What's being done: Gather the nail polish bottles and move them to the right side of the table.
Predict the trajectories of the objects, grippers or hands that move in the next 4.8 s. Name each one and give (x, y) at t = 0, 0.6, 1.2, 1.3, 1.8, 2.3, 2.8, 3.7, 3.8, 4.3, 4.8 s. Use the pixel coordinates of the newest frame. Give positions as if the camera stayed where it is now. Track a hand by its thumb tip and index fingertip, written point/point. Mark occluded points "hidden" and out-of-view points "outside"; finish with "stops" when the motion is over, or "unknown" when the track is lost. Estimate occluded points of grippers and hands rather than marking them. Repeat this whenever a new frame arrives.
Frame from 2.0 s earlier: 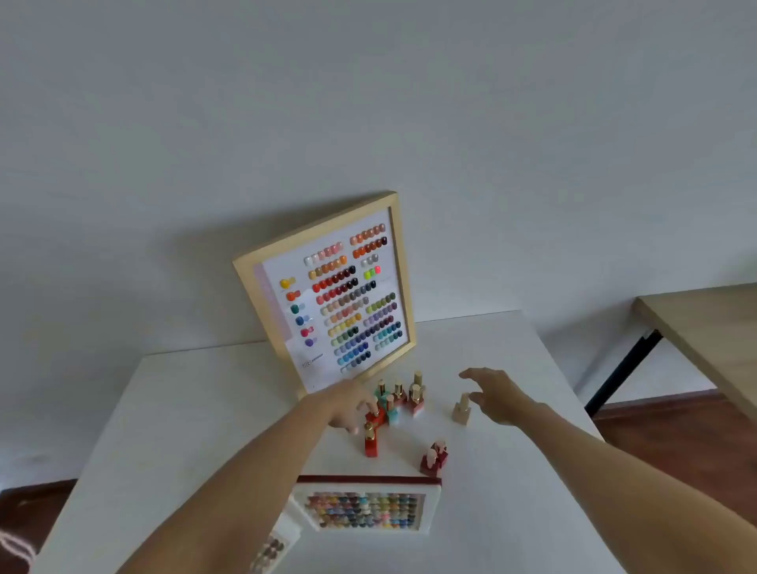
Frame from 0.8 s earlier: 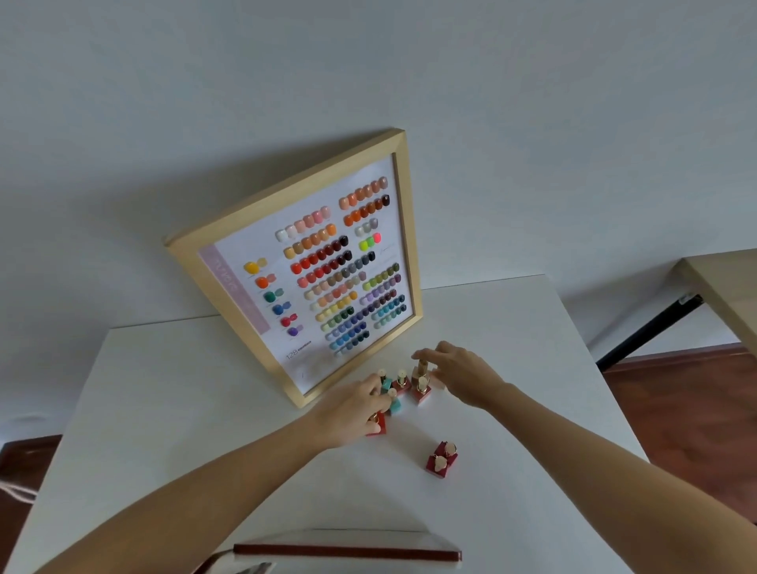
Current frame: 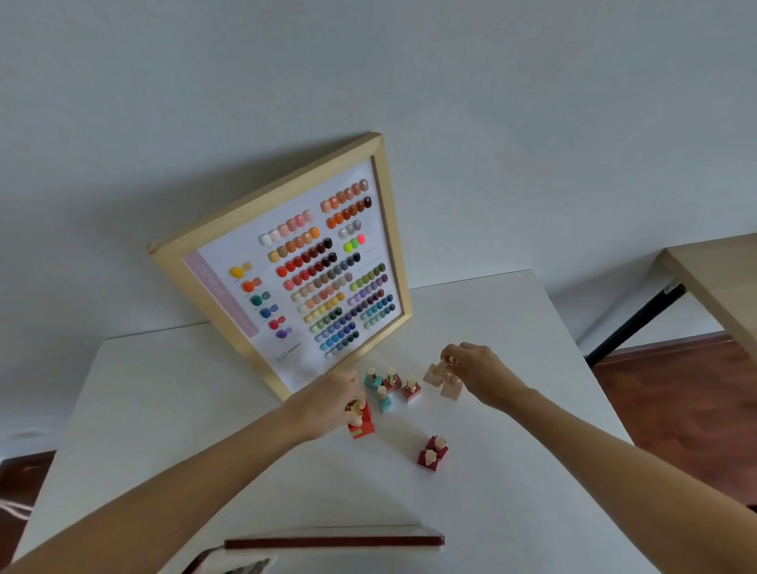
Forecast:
pair of bright red nail polish bottles: (360, 420) (502, 393) (564, 402) (568, 403) (574, 405) (568, 397) stops
pair of beige nail polish bottles: (444, 379) (593, 406) (607, 406) (606, 404) stops
pair of teal nail polish bottles: (378, 391) (378, 391) (378, 391) (378, 391) (378, 391) (378, 391) (378, 391) (373, 397) (371, 396) (392, 375) (511, 409)
pair of dusty pink nail polish bottles: (401, 386) (401, 386) (401, 386) (401, 386) (401, 386) (401, 386) (401, 386) (393, 386) (395, 386) (466, 403) (581, 446)
left hand: (367, 414)/(366, 396) (510, 391)/(509, 374) (566, 389)/(569, 385) (569, 387)/(572, 387) (583, 399)/(593, 389) (511, 382)/(514, 344) (389, 399)/(380, 367) (375, 389)/(372, 375) (371, 388)/(368, 374) (394, 366)/(393, 358) (513, 401)/(513, 389)
right hand: (450, 363)/(445, 360) (609, 398)/(606, 394) (625, 402)/(621, 396) (626, 404)/(621, 395) (617, 405)/(616, 385) (593, 422)/(588, 384) (434, 396)/(429, 365) (393, 382)/(384, 371) (398, 383)/(389, 372) (474, 390)/(470, 406) (601, 436)/(590, 447)

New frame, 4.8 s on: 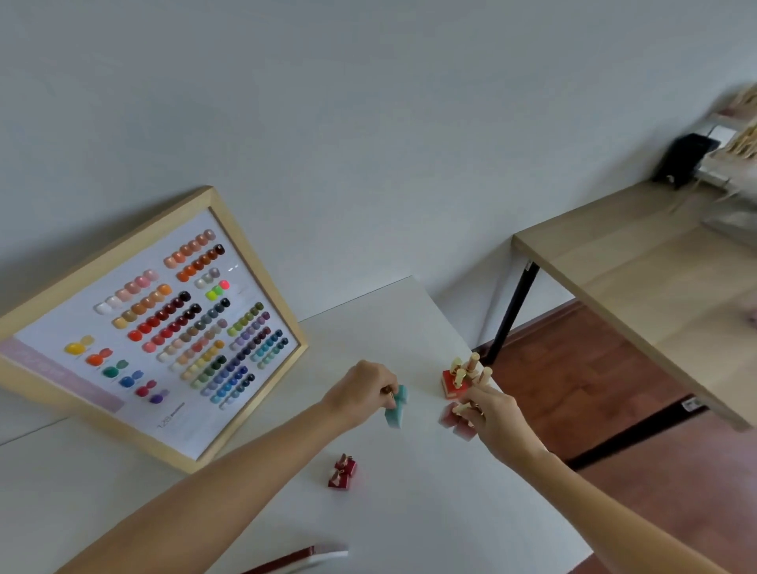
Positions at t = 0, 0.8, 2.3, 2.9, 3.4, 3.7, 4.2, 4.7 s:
pair of teal nail polish bottles: (395, 406) (460, 416) (461, 401) stops
pair of dusty pink nail polish bottles: (458, 420) (491, 405) stops
dark red nail polish bottle: (339, 479) hidden (340, 478) (328, 487) (329, 470) (384, 450) (468, 436) (478, 426)
crimson nail polish bottle: (347, 466) (347, 466) (347, 466) (347, 464) (372, 467) (431, 463) (492, 444) (491, 430)
left hand: (392, 398)/(392, 388) (463, 400)/(463, 397) (342, 482)/(321, 462) (329, 469)/(321, 473) (317, 458)/(318, 453) (372, 435)/(376, 433) (472, 424)/(473, 417) (483, 417)/(482, 411)
right hand: (469, 407)/(461, 419) (499, 402)/(495, 396) (393, 455)/(388, 440) (345, 460)/(336, 439) (370, 460)/(367, 458) (433, 455)/(430, 453) (507, 438)/(501, 443) (506, 429)/(501, 431)

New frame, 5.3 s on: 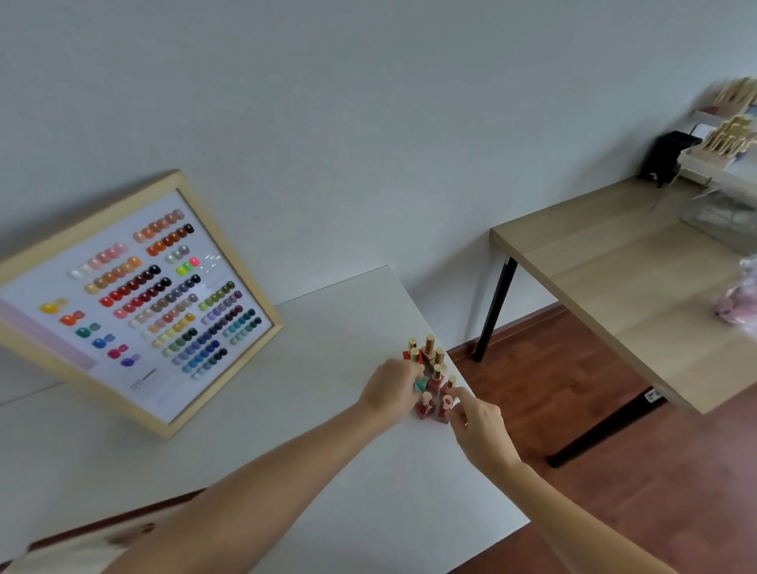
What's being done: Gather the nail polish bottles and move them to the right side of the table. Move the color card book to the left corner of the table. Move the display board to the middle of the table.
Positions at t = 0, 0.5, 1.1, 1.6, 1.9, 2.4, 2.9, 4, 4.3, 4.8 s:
wood-framed color display board: (144, 305) (144, 305) (144, 305) (144, 305) (144, 305) (144, 305) (144, 305) (144, 305) (144, 307) (160, 300)
color card book: (101, 538) (101, 538) (152, 530) (125, 537) outside outside outside outside stops
left hand: (419, 385)/(418, 370) (302, 417)/(302, 386) outside outside outside outside outside (71, 399)/(14, 355) (118, 391)/(33, 353) (107, 364)/(30, 332)
right hand: (455, 405)/(446, 392) (361, 442)/(352, 427) (181, 517)/(182, 503) (149, 507)/(151, 496) (32, 525)/(41, 509) outside outside (183, 322)/(184, 303) (234, 308)/(228, 270) (237, 309)/(218, 250)

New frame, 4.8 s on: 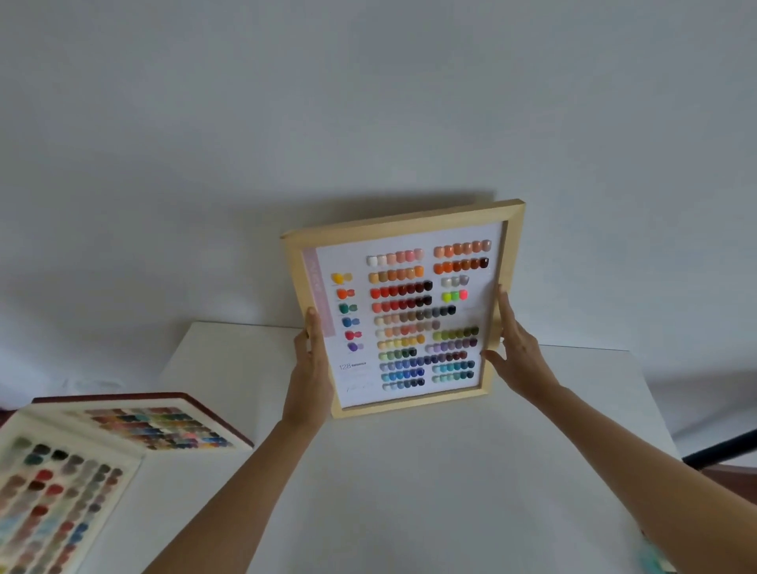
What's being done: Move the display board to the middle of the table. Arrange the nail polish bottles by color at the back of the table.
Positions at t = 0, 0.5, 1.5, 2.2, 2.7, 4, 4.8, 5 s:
wood-framed color display board: (408, 310) (414, 293) (394, 288) stops
pair of bright red nail polish bottles: (663, 515) (663, 515) (663, 515) (663, 515) (663, 515) (620, 499) (624, 493) (618, 491)
pair of beige nail polish bottles: (718, 537) (718, 537) (718, 537) (718, 537) (718, 537) (675, 504) (667, 502) (663, 499)
left hand: (346, 357)/(311, 308) (342, 319)/(318, 269) (356, 339)/(331, 286) (551, 483)/(568, 432) (714, 533)/(727, 504) (637, 498)/(632, 474) (614, 503)/(605, 441) (612, 508)/(598, 446)
right hand: (477, 352)/(499, 288) (482, 342)/(500, 292) (505, 365)/(530, 309) outside (750, 550)/(749, 511) (689, 497)/(673, 473) (675, 506)/(677, 460) (667, 508)/(669, 465)

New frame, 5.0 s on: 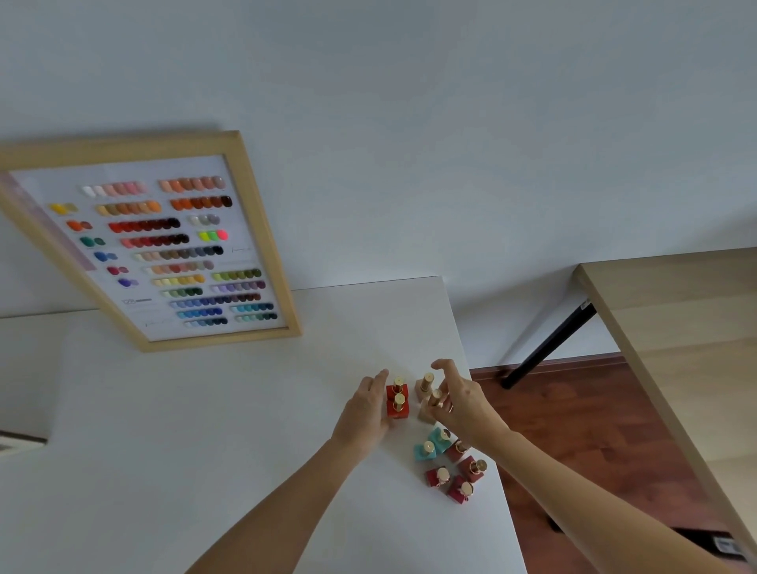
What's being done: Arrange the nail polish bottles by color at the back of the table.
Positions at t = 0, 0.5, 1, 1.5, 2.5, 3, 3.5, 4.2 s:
pair of bright red nail polish bottles: (397, 400) (398, 400) (395, 402) (392, 403) (391, 403) (397, 363) (411, 296) (413, 276)
pair of beige nail polish bottles: (427, 398) (429, 397) (431, 399) (436, 405) (429, 402) (439, 359) (432, 296) (430, 271)
left hand: (393, 415)/(386, 365) (402, 414)/(395, 384) (398, 415)/(391, 387) (395, 416)/(391, 388) (393, 416)/(389, 389) (401, 378)/(395, 351) (413, 309)/(408, 290) (411, 289)/(411, 283)
right hand: (428, 404)/(430, 368) (427, 414)/(425, 380) (427, 424)/(424, 386) (452, 411)/(420, 390) (425, 422)/(427, 399) (433, 378)/(435, 358) (432, 311)/(433, 295) (434, 288)/(431, 281)

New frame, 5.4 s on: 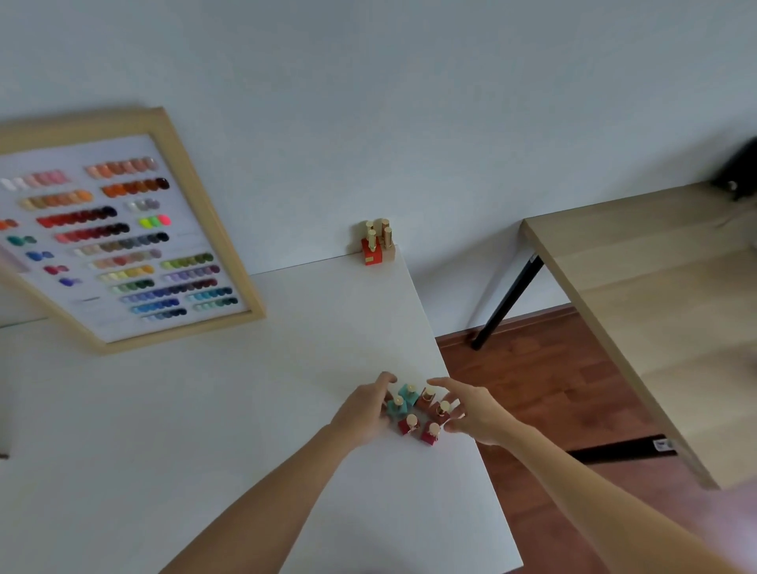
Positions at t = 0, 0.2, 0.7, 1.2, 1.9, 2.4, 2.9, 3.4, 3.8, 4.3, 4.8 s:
pair of teal nail polish bottles: (401, 401) (403, 400) (395, 397) (385, 401) (381, 401) (346, 323) (333, 277) (334, 273) (335, 274) (333, 262) (338, 256)
pair of dusty pink nail polish bottles: (434, 405) (435, 405) (436, 405) (434, 404) (430, 398) (387, 314) (360, 275) (358, 270) (354, 268) (350, 255) (351, 250)
left hand: (388, 416)/(395, 379) (386, 410)/(405, 368) (382, 409)/(396, 380) (381, 418)/(386, 386) (380, 417)/(382, 384) (349, 336)/(343, 312) (336, 290)/(329, 271) (342, 285)/(328, 254) (331, 273)/(338, 265) (327, 259)/(332, 251) (332, 254)/(336, 238)
right hand: (445, 427)/(426, 380) (440, 427)/(423, 377) (454, 420)/(432, 379) (437, 419)/(428, 388) (428, 416)/(413, 388) (384, 330)/(379, 307) (358, 287)/(360, 273) (352, 276)/(357, 256) (349, 251)/(353, 253) (353, 234)/(355, 243) (354, 228)/(358, 235)

